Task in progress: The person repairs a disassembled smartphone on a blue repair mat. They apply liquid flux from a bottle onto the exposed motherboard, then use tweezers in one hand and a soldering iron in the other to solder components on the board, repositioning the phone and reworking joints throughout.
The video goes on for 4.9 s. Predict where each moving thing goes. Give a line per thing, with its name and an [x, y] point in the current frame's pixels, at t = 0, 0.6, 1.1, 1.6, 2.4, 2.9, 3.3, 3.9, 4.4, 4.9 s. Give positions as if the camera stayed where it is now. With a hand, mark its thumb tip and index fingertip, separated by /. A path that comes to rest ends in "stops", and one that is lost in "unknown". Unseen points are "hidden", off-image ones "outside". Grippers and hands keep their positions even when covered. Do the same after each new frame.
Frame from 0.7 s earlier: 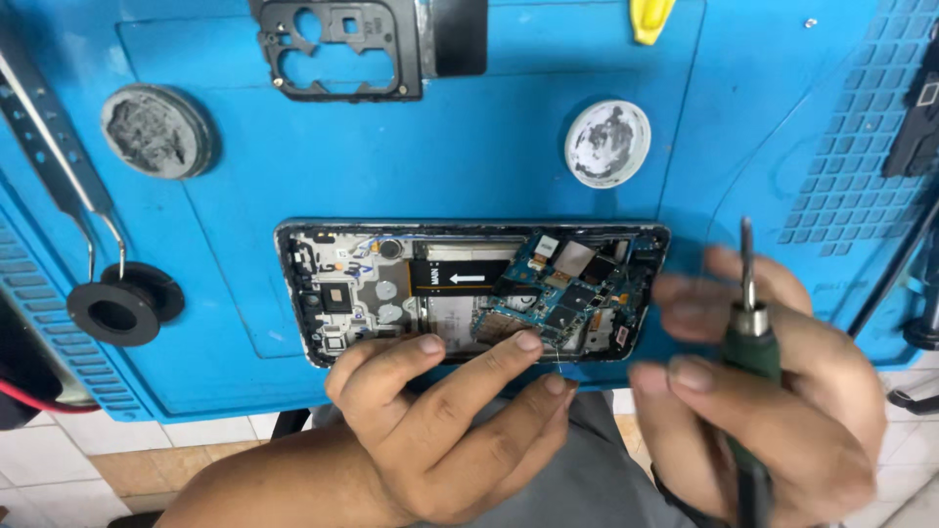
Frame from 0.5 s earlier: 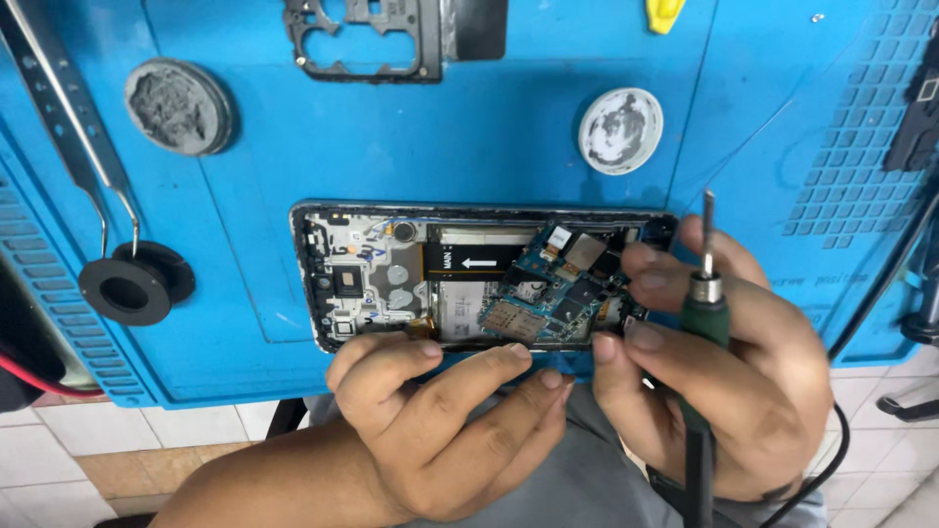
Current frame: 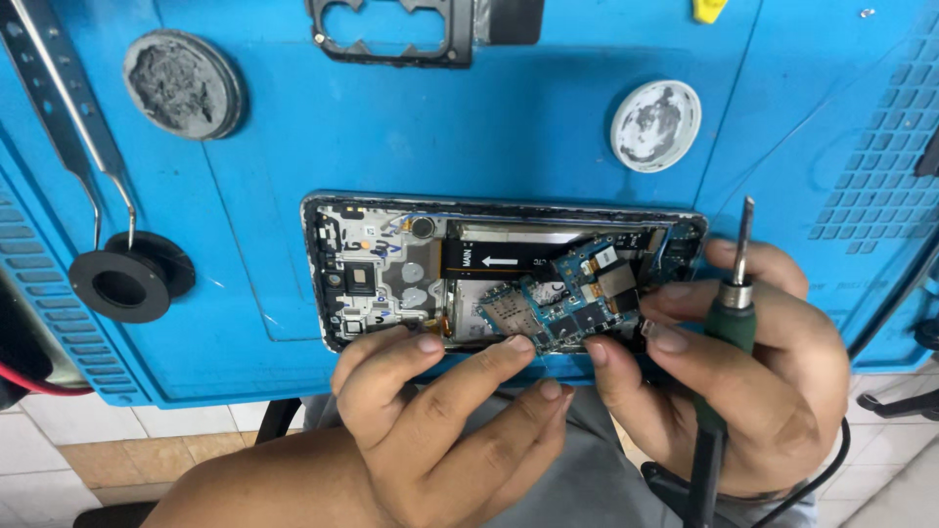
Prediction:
green-handled soldering iron: [728, 334] [747, 339] [817, 377] [720, 463] [679, 447] [669, 444] [668, 444] [669, 442] [677, 448] [678, 446]
blue phone motherboard: [569, 298] [580, 298] [598, 299] [606, 301] [603, 302] stops
right hand: [589, 342]/[674, 341] [602, 343]/[699, 346] [729, 437]/[813, 394] [675, 453]/[736, 416] [621, 423]/[706, 397] [606, 425]/[678, 399] [607, 425]/[673, 399] [607, 423]/[673, 395] [629, 423]/[705, 400] [631, 423]/[709, 398]

